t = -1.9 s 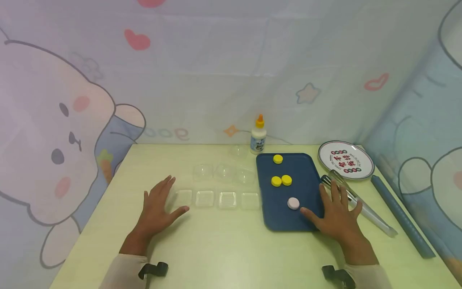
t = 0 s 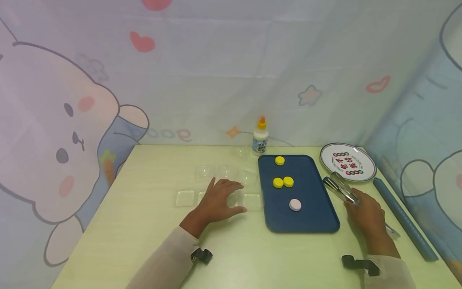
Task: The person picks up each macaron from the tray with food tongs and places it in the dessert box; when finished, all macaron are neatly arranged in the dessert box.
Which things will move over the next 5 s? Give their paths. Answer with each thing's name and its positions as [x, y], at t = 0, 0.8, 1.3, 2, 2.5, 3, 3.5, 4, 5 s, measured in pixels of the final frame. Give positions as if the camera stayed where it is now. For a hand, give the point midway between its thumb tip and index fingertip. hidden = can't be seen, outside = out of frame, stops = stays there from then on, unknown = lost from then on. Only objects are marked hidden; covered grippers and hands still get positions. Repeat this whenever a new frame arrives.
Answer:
metal food tongs: [360, 205] [362, 203] [350, 194] [330, 191] [326, 193] [325, 193] [325, 192] [320, 191] [296, 199]
yellow macaron: [288, 181] [288, 181] [288, 181] [288, 181] [288, 181] [289, 181] [290, 179] [283, 178] [258, 192]
right hand: [340, 193] [341, 190] [327, 183] [309, 183] [306, 184] [305, 184] [305, 183] [300, 182] [276, 193]

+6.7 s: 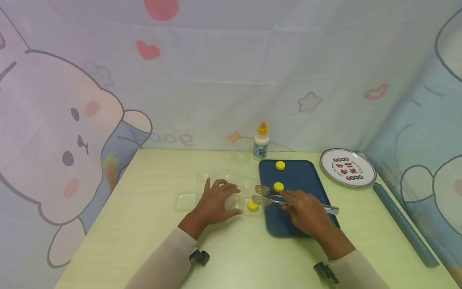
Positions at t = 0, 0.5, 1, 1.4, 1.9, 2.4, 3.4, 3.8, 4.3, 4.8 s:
metal food tongs: [295, 202] [310, 198] [315, 198] [313, 201] [313, 202] [313, 201] [296, 198] [279, 199] [268, 204] [263, 205]
yellow macaron: [279, 187] [279, 187] [279, 187] [279, 187] [280, 186] [279, 185] [259, 184] [244, 189] [233, 198] [229, 201]
left hand: [239, 197] [226, 195] [224, 196] stops
right hand: [276, 197] [291, 190] [296, 189] [294, 192] [294, 192] [295, 192] [276, 189] [262, 193] [252, 200] [248, 202]

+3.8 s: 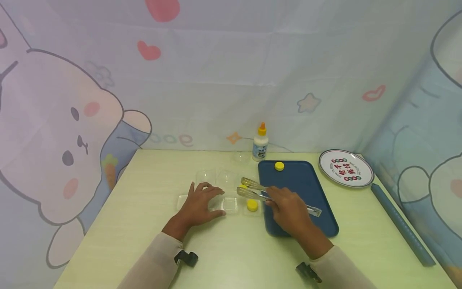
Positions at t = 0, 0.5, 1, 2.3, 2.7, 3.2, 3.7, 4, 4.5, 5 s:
metal food tongs: [279, 199] [268, 204] [263, 205] [265, 203] [271, 200] [290, 190] [301, 184] stops
yellow macaron: [243, 189] [232, 198] [229, 201] stops
left hand: [224, 199] [224, 199] [224, 199] [218, 197] [210, 195] [204, 194] [203, 195] unknown
right hand: [262, 193] [252, 200] [248, 202] [251, 198] [255, 194] [271, 183] [283, 176] [289, 174] stops

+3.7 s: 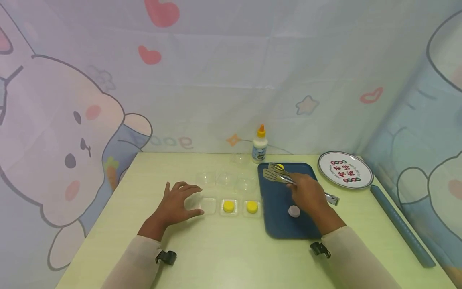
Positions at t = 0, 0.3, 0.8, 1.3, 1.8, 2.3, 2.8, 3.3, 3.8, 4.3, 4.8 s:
metal food tongs: [300, 185] [305, 184] [305, 182] [303, 184] [302, 185] [304, 185] [301, 188] [294, 188] [272, 190] [257, 193] [245, 199]
yellow macaron: [279, 167] [279, 167] [279, 167] [279, 168] [280, 168] [279, 167] [272, 172] [263, 171] [240, 179] [223, 185] [212, 195]
right hand: [283, 177] [289, 175] [290, 172] [290, 175] [289, 177] [291, 176] [288, 178] [280, 179] [260, 184] [246, 188] [235, 194]

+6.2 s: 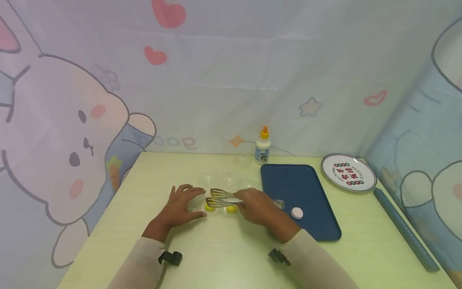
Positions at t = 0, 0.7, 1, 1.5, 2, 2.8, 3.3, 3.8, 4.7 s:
metal food tongs: [245, 201] [263, 201] [274, 203] [299, 210] [323, 213] [335, 217] [336, 218] [335, 218] [320, 204]
pink macaron: [297, 213] [297, 213] [297, 213] [297, 213] [297, 213] [297, 213] [297, 211] [297, 211] [282, 197]
left hand: [206, 199] [190, 197] stops
right hand: [234, 197] [250, 196] [260, 197] [281, 202] [302, 204] [312, 210] [312, 211] [311, 211] [299, 198]

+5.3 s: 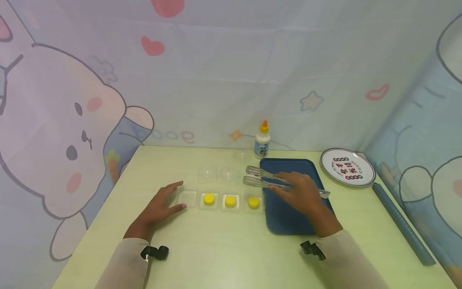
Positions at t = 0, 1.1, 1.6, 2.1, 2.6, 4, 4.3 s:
metal food tongs: [287, 185] [225, 194] [217, 192] [214, 193] [212, 193] [272, 194] [294, 197]
pink macaron: [250, 178] [191, 191] [186, 193] [186, 195] stops
right hand: [268, 180] [212, 190] [205, 189] [203, 191] [202, 191] [256, 186] [277, 187]

